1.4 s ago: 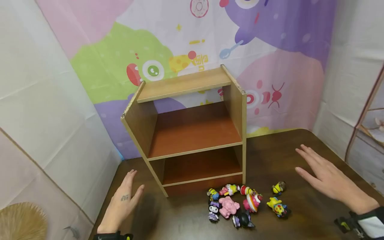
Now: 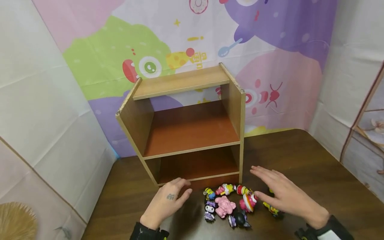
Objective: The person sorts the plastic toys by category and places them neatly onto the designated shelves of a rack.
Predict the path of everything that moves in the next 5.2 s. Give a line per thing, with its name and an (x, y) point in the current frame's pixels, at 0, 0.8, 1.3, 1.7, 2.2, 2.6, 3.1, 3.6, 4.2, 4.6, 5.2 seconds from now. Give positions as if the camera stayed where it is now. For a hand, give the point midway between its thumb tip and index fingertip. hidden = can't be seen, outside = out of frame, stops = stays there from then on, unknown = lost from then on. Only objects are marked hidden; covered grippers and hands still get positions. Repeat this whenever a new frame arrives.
light pink bunny figurine: (224, 207) (224, 207) (224, 207) (227, 205) (228, 205) (224, 199) (223, 199) (219, 192) (215, 183) (213, 177) (218, 169)
left hand: (189, 184) (222, 196) (227, 202) (224, 202) (225, 199) (220, 190) (224, 194) (217, 189) (211, 180) (209, 175) (214, 167)
right hand: (248, 179) (232, 197) (232, 202) (230, 200) (228, 200) (224, 195) (224, 189) (222, 185) (216, 180) (214, 174) (220, 167)

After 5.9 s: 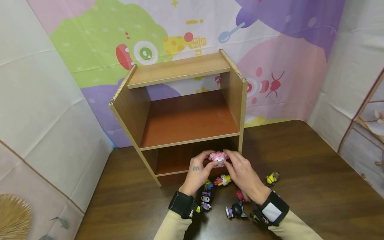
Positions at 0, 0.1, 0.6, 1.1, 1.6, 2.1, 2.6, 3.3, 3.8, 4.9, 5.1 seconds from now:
left hand: (214, 155) (214, 154) (215, 152) (215, 149) (214, 149) (213, 149) (212, 148) (208, 149) (203, 156) (217, 173) (223, 177)
right hand: (220, 154) (220, 154) (221, 152) (220, 150) (219, 151) (218, 153) (219, 153) (221, 156) (226, 162) (240, 172) (245, 176)

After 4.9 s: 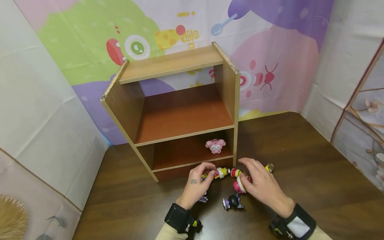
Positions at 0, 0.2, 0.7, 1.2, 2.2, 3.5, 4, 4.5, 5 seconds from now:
pink bear figurine with orange base: (239, 185) (239, 185) (241, 185) (242, 185) (240, 183) (222, 173) (216, 170) (209, 164) (202, 162)
left hand: (213, 167) (219, 171) (224, 174) (233, 176) (237, 180) (216, 168) (208, 166) (202, 160) (195, 157)
right hand: (236, 165) (240, 169) (239, 176) (241, 176) (239, 179) (224, 168) (217, 167) (210, 165) (203, 161)

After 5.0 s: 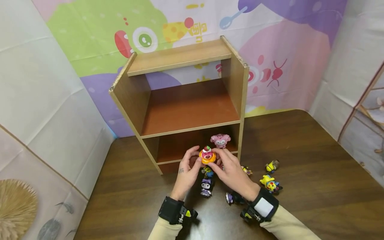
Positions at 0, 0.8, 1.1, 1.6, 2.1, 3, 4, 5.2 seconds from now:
pink bear figurine with orange base: (208, 156) (198, 149) (197, 147) stops
left hand: (200, 151) (194, 148) (193, 147) stops
right hand: (207, 156) (199, 149) (198, 148) (198, 147) (198, 146) (198, 146) (200, 148) (200, 152)

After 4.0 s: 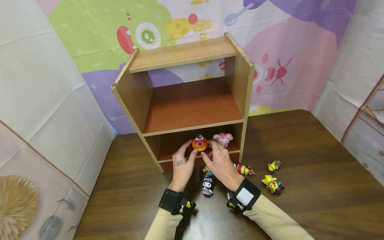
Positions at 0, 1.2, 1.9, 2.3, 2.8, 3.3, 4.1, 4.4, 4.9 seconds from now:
left hand: (193, 143) (195, 144) (192, 144) (191, 145) (190, 145) (187, 145) (196, 156) (204, 159) (220, 164)
right hand: (202, 147) (201, 150) (199, 151) (198, 151) (198, 152) (207, 153) (228, 153) (237, 150) (242, 151)

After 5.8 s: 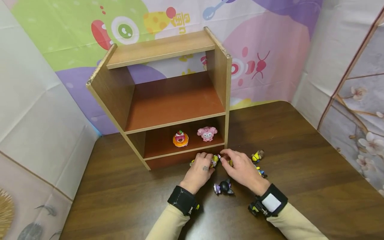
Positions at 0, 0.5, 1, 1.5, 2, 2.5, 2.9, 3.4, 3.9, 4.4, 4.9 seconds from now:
pink bear figurine in yellow banana: (214, 161) (214, 162) (214, 159) (214, 156) (207, 158) (203, 160) (200, 160) (200, 162) (199, 161) (196, 156) (189, 154)
left hand: (211, 161) (212, 162) (214, 159) (210, 157) (203, 157) (204, 156) (201, 157) (199, 158) (196, 157) (190, 153) (183, 155)
right hand: (217, 155) (214, 160) (214, 158) (213, 155) (208, 156) (207, 157) (205, 159) (203, 160) (199, 159) (195, 158) (188, 156)

